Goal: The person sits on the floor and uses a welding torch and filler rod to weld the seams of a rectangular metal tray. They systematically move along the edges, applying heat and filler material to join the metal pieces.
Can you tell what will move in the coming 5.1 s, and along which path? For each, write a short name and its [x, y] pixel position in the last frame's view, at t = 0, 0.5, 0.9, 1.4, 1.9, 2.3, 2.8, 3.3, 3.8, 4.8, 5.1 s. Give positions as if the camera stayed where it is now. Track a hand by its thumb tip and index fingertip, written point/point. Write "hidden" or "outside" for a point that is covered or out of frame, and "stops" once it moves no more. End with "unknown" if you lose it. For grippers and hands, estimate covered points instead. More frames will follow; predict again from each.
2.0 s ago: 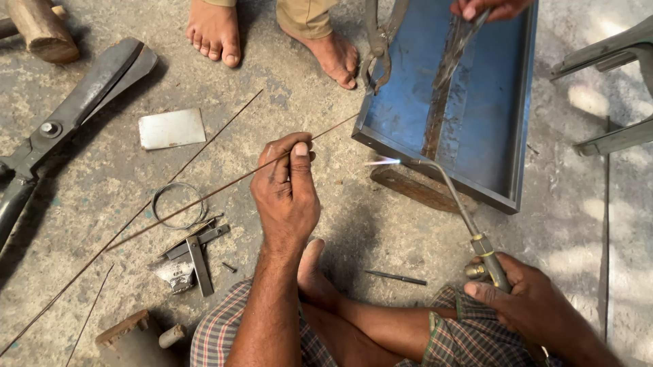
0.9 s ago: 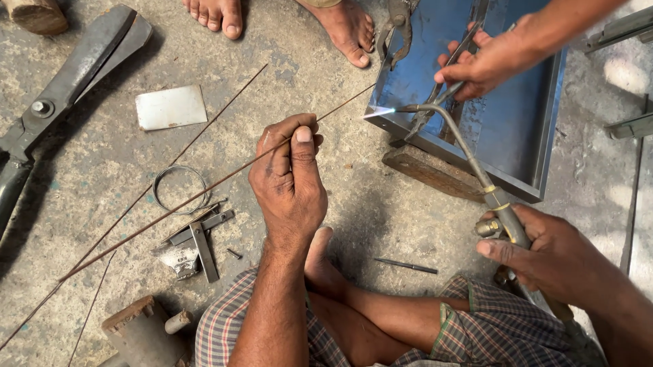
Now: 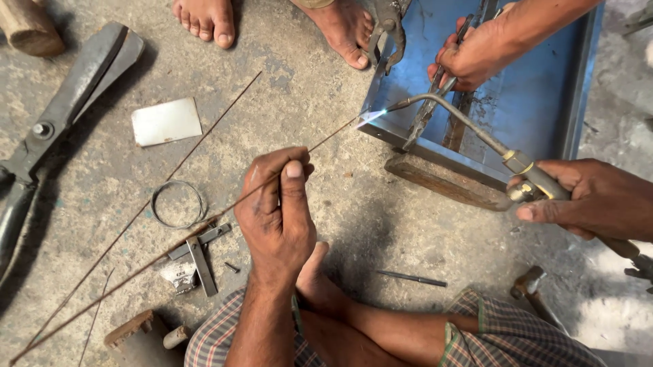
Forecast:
gas welding torch: [513, 160] [481, 165] [476, 172] stops
long thin filler rod: [237, 203] [286, 187] [300, 187] [302, 191] [306, 194] [304, 196] [307, 195] [308, 194] stops
left hand: [296, 166]/[306, 157] [315, 166]/[321, 160] [312, 174]/[320, 170] [315, 177]/[322, 174] [319, 180]/[326, 177] [317, 181]/[325, 177] [320, 181]/[327, 177] stops
right hand: [514, 211]/[522, 192] [482, 213]/[486, 195] [482, 217]/[479, 201] [476, 221]/[474, 201] [477, 220]/[476, 203] [476, 221]/[475, 205] [478, 219]/[475, 203] [479, 221]/[474, 204] [478, 222]/[475, 205] [475, 220]/[475, 206] [483, 218]/[472, 202]

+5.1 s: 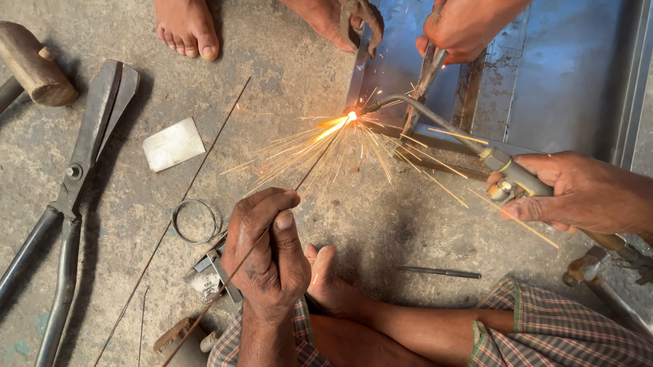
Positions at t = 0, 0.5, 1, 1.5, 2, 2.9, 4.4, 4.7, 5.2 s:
gas welding torch: [491, 156] [490, 156] [486, 156] [487, 156] [489, 156] [493, 203] [464, 202] [455, 205] [468, 191]
long thin filler rod: [270, 223] [271, 224] [271, 223] [273, 221] [271, 220] [258, 223] [246, 186] [248, 188] [257, 189]
left hand: [283, 208]/[292, 201] [282, 207]/[291, 201] [284, 205]/[295, 200] [287, 202]/[295, 196] [282, 201]/[291, 195] [269, 204]/[278, 195] [265, 172]/[270, 171] [268, 170]/[272, 170] [278, 170]/[282, 167]
right hand: [504, 209]/[495, 188] [499, 211]/[499, 192] [494, 211]/[495, 192] [496, 213]/[497, 192] [497, 210]/[498, 192] [507, 255]/[503, 232] [480, 252]/[496, 242] [466, 253]/[481, 244] [485, 244]/[485, 229]

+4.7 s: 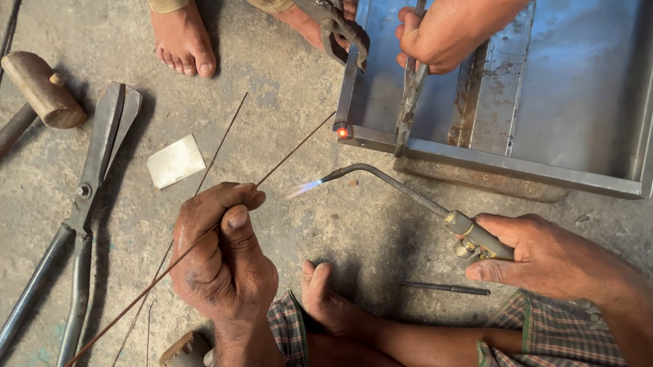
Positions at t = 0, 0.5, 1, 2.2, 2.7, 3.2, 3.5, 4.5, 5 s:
gas welding torch: [456, 220] [472, 204] [486, 180] [477, 183] [475, 183] [476, 182] [477, 181] [483, 185] [477, 183]
long thin filler rod: [219, 223] [228, 224] [249, 214] [260, 216] [266, 217] [272, 212] [275, 211] [271, 216] [276, 213]
left hand: [239, 205]/[246, 203] [250, 204]/[256, 200] [274, 192]/[279, 188] [282, 196]/[282, 194] [288, 194]/[288, 192] [293, 187]/[295, 186] [296, 189]/[295, 184] [293, 194]/[290, 193] [295, 190]/[297, 186]
right hand: [467, 272]/[485, 261] [488, 261]/[491, 244] [490, 238]/[486, 213] [484, 234]/[479, 214] [483, 236]/[484, 214] [480, 235]/[478, 213] [480, 235]/[478, 213] [490, 242]/[489, 219] [485, 238]/[486, 219]

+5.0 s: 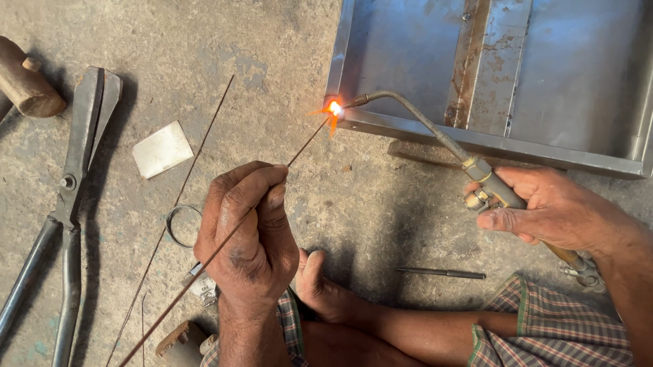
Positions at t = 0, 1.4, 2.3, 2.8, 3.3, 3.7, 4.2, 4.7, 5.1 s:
gas welding torch: [473, 166] [471, 167] [493, 166] [477, 168] [473, 167] stops
long thin filler rod: [259, 201] [270, 197] [256, 205] [266, 200] [268, 195] [267, 194] [269, 192] [262, 193] [253, 194]
left hand: [279, 176]/[281, 172] [290, 175]/[289, 170] [276, 182]/[271, 180] [285, 178]/[283, 173] [289, 173]/[288, 168] [288, 170]/[287, 165] [291, 169]/[289, 164] [282, 169]/[282, 167] [274, 169]/[273, 168]
right hand: [481, 222]/[483, 202] [481, 223]/[474, 201] [509, 224]/[489, 201] [484, 224]/[481, 201] [482, 223]/[479, 200] [480, 223]/[477, 199] [481, 223]/[477, 199] [484, 224]/[477, 200] [478, 221]/[477, 199]

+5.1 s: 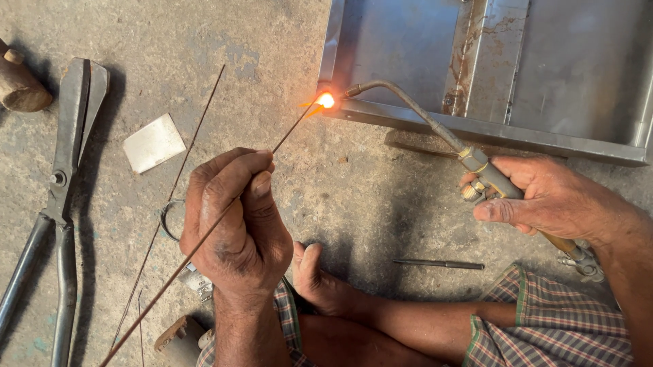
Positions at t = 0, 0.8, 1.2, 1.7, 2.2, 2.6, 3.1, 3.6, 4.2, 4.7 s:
gas welding torch: [470, 157] outside outside outside [546, 189] [531, 190] [538, 186] [533, 187] [547, 181] [549, 181]
long thin filler rod: [243, 190] [96, 201] [189, 186] [199, 161] [197, 161] [201, 159] [205, 156] stops
left hand: [264, 163]/[264, 162] [133, 167]/[145, 151] [197, 164]/[207, 148] [211, 153]/[227, 143] [209, 156]/[222, 147] [214, 154]/[228, 144] stops
right hand: [477, 213]/[476, 189] outside outside outside [511, 300]/[617, 267] [495, 296]/[607, 252] [501, 289]/[614, 249] [495, 288]/[604, 235] [508, 286]/[620, 238] [515, 286]/[604, 245]

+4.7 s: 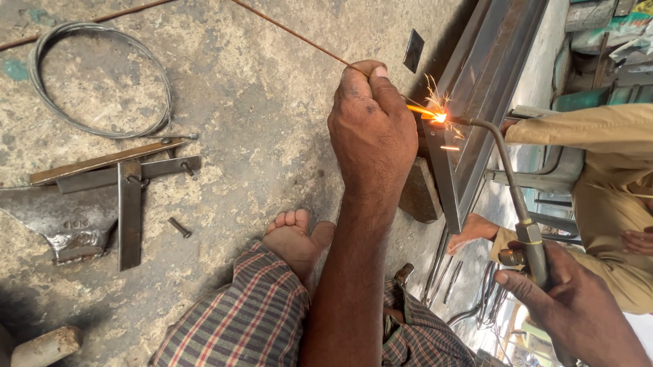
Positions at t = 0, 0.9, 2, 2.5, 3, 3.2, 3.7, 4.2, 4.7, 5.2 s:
gas welding torch: [527, 229] [520, 228] [517, 227] stops
long thin filler rod: [331, 55] [335, 56] [341, 58] [342, 59] [346, 61] [346, 61] [348, 62] stops
right hand: [500, 277]/[521, 263] [501, 275]/[509, 251] [493, 276]/[507, 261] [492, 272]/[506, 255] [493, 272]/[508, 257] [491, 270]/[505, 254] [491, 276]/[505, 260] stops

